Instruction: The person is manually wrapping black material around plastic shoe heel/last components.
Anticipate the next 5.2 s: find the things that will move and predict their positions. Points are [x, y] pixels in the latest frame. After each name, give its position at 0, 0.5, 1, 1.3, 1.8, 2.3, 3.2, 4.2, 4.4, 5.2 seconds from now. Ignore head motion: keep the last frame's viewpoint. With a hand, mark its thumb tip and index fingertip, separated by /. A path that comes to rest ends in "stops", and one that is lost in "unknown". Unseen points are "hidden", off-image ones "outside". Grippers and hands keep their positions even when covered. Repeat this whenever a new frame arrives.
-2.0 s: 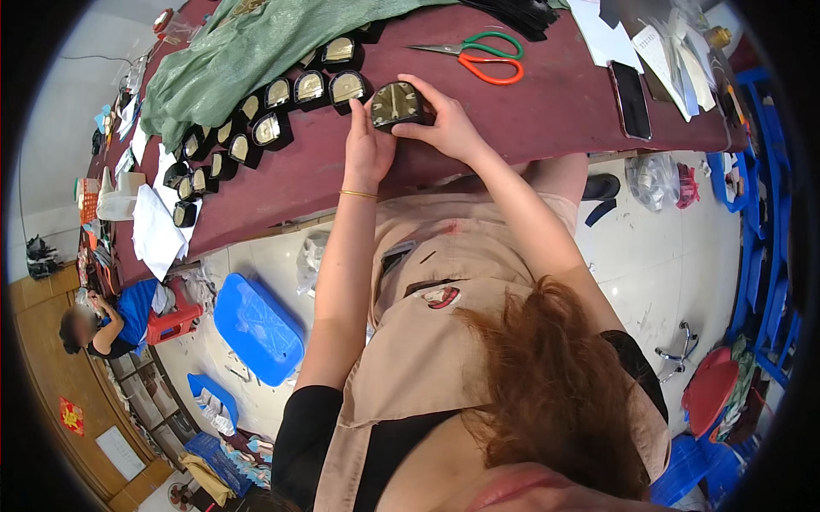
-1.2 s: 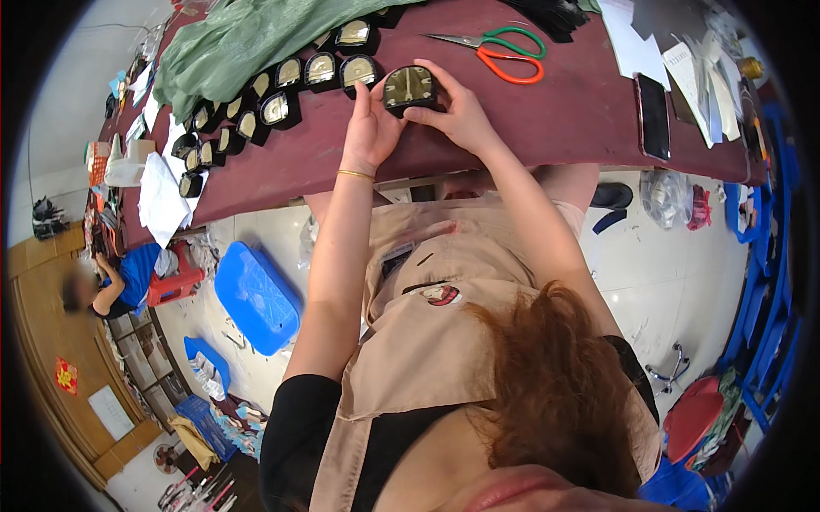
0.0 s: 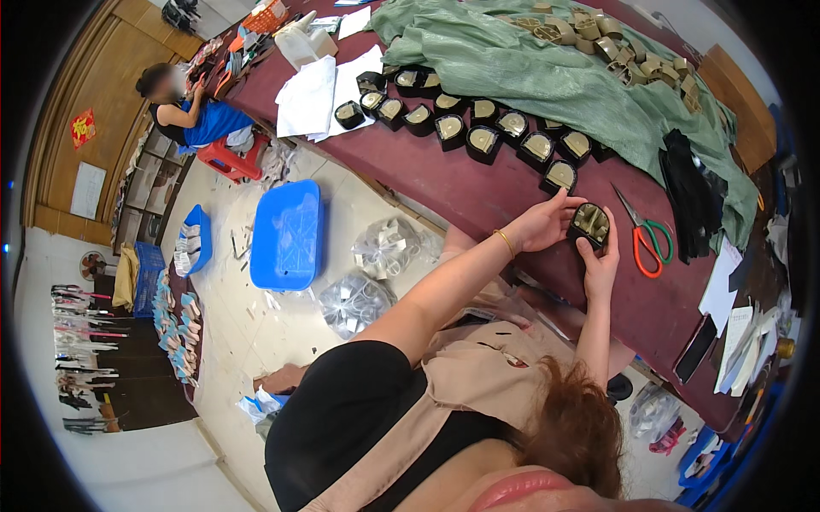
left hand: [562, 187]/[588, 203] [564, 186]/[589, 203] [564, 188]/[587, 204] [565, 187]/[588, 204] [564, 188]/[588, 203] [565, 186]/[589, 202] [565, 189]/[589, 205] [555, 189]/[561, 188] [460, 94]/[476, 62] [591, 198]/[602, 158]

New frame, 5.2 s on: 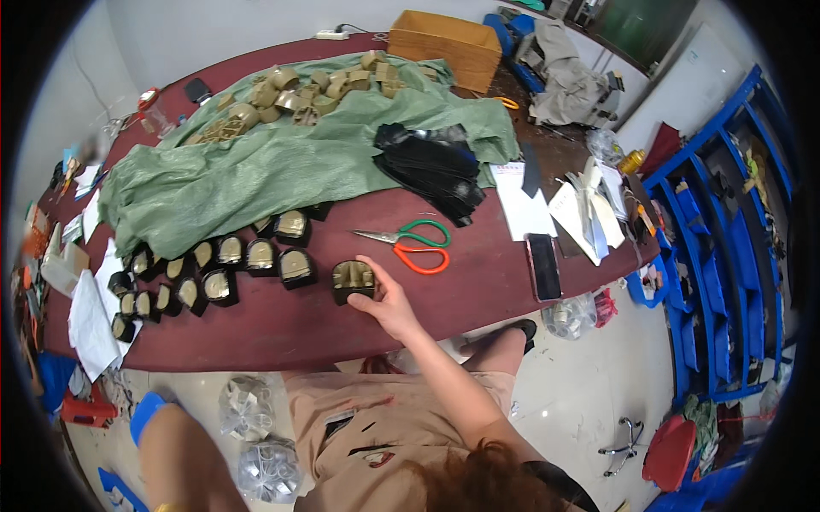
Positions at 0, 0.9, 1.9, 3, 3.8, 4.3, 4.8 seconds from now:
black-wrapped shoe heel: [354, 280] [361, 288] [364, 291] [381, 309] [357, 296] [350, 296] [361, 296]
left hand: [298, 298]/[280, 254] [334, 283]/[355, 264] [355, 294]/[355, 272] [375, 296]/[372, 267] [338, 284]/[338, 278] [366, 313]/[327, 265] [371, 316]/[329, 269]
right hand: [350, 299]/[357, 257] [368, 307]/[371, 265] [361, 297]/[363, 269] [379, 293]/[373, 283] [358, 315]/[362, 272] [356, 275]/[347, 262] [386, 295]/[375, 275]

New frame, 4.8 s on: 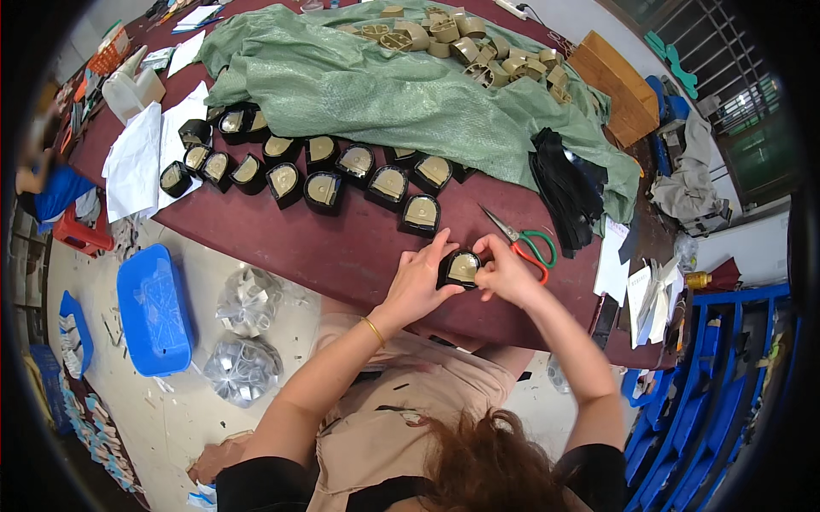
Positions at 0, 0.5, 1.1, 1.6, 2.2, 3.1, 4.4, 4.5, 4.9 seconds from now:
black-wrapped shoe heel: [461, 269] [489, 258] [455, 199] [448, 179] stops
black wrapping strip: hidden hidden hidden hidden hidden [551, 155] [422, 266] [409, 249] [378, 233]
left hand: [457, 290]/[446, 229] [438, 309]/[439, 246] [420, 280]/[401, 241] [399, 273]/[389, 243] [404, 281]/[406, 260] [408, 271]/[411, 257] [438, 201]/[440, 213] [419, 194]/[412, 201] [374, 153]/[370, 165]
right hand: [478, 278]/[476, 253] [477, 261]/[500, 236] [445, 203]/[475, 172] [453, 199]/[469, 174] [561, 173]/[565, 172] [557, 166]/[556, 165] [400, 292]/[430, 234] [375, 375]/[383, 317] [368, 401]/[351, 357]

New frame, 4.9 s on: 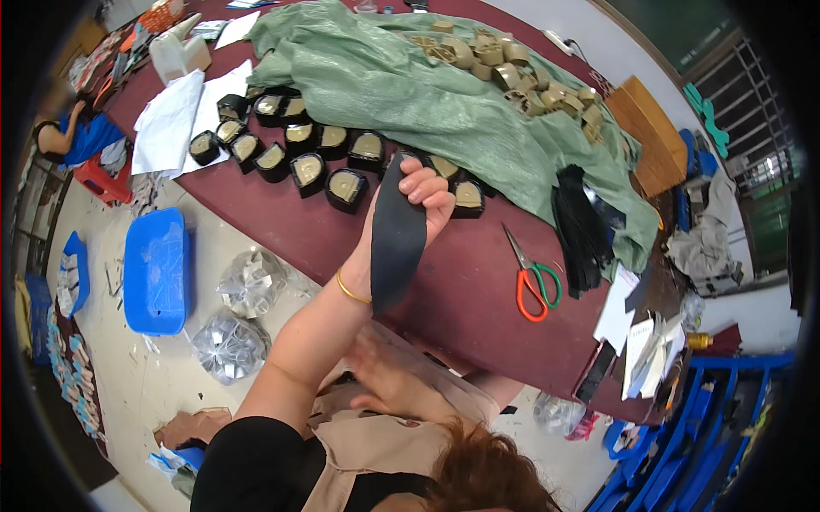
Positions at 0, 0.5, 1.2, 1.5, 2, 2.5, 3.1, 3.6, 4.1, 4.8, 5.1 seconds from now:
tan plastic shoe heel: hidden hidden [435, 33] [459, 240] [459, 293] [456, 284] [441, 282] [455, 312] [442, 327] [441, 315] [455, 325]
black wrapping strip: [396, 238] [537, 244] [511, 254] [482, 298] [486, 357] [474, 325] [461, 320] [455, 340] [435, 360] [450, 339] [462, 315]
left hand: [407, 159]/[401, 170] [506, 72]/[498, 72] [432, 22]/[429, 21] [439, 221]/[463, 217] [443, 271]/[461, 250] [411, 272]/[458, 242] [424, 269]/[420, 222] [421, 278]/[449, 259] [404, 309]/[464, 310] [439, 331]/[452, 254] [439, 354]/[468, 295]
right hand: [350, 401]/[344, 355] [543, 246]/[534, 239] [530, 239]/[522, 235] [472, 305]/[481, 288] [482, 357]/[491, 338] [473, 323]/[481, 319] [477, 340]/[490, 328] [468, 346]/[484, 334] [469, 351]/[483, 333] [471, 339]/[479, 324] [449, 351]/[467, 342]

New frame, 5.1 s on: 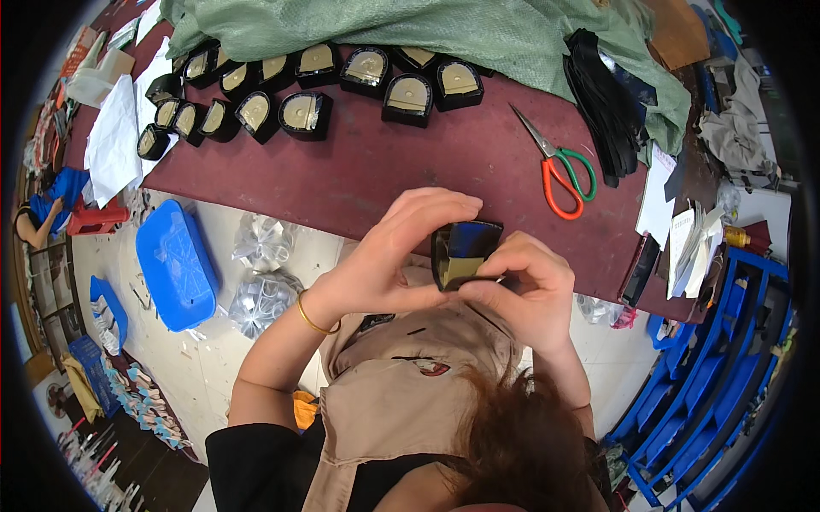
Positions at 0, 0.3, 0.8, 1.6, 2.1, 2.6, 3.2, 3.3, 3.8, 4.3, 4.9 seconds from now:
tan plastic shoe heel: [465, 255] [485, 237] [494, 208] [464, 189] [465, 193] [450, 205] [463, 193] [461, 200] [477, 192] [456, 181] [458, 176]
black wrapping strip: [471, 239] [495, 229] [505, 213] [455, 222] [452, 219] [438, 233] [486, 211] [485, 218] [499, 206] [457, 206] [437, 177]
left hand: [453, 293]/[473, 213] [454, 287]/[484, 247] [459, 241]/[453, 232] [467, 201]/[447, 160] [471, 207]/[458, 167] [424, 184]/[462, 189] [435, 167]/[466, 154] [434, 168]/[463, 157] [453, 183]/[458, 149] [437, 175]/[450, 147] [456, 178]/[449, 145]
right hand: [465, 288]/[484, 274] [473, 280]/[501, 224] [467, 256]/[500, 171] [480, 189]/[475, 151] [497, 188]/[480, 160] [441, 256]/[446, 161] [452, 227]/[478, 157] [444, 228]/[475, 164] [487, 215]/[493, 160] [474, 186]/[468, 147] [469, 176]/[471, 141]

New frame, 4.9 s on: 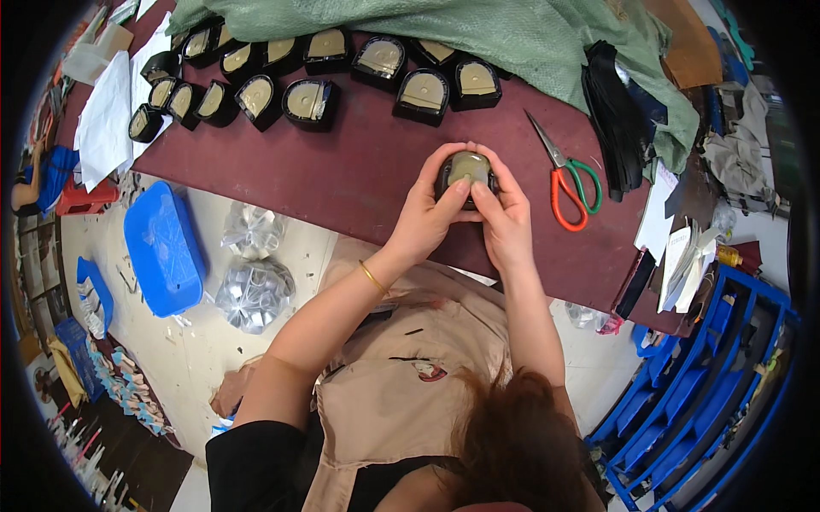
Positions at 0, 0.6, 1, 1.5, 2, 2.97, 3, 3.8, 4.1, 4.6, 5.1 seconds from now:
tan plastic shoe heel: [468, 178] [467, 197] [477, 209] [489, 195] [483, 189] [484, 190] [483, 193] [351, 110] stops
black wrapping strip: [446, 177] [449, 197] [479, 231] [508, 206] [494, 207] [478, 208] [477, 211] [351, 130] stops
black wrapping strip: hidden hidden hidden hidden hidden hidden hidden hidden [613, 93] [615, 119] [592, 208]
left hand: [466, 180]/[461, 144] [476, 201]/[477, 157] [487, 208]/[491, 161] [480, 197]/[481, 162] [461, 175]/[471, 157] [476, 212]/[484, 151] [473, 210]/[483, 150] [338, 166]/[312, 137] [358, 171]/[348, 145] [390, 185]/[393, 168] [470, 170]/[479, 187]
right hand: [480, 179]/[484, 142] [495, 173]/[482, 164] [496, 178]/[489, 178] [467, 222]/[497, 160] [459, 206]/[494, 155] [485, 219]/[494, 170] [476, 224]/[491, 168] [355, 137]/[367, 75] [617, 97]/[622, 92] [633, 102]/[627, 102] [607, 198]/[598, 198]

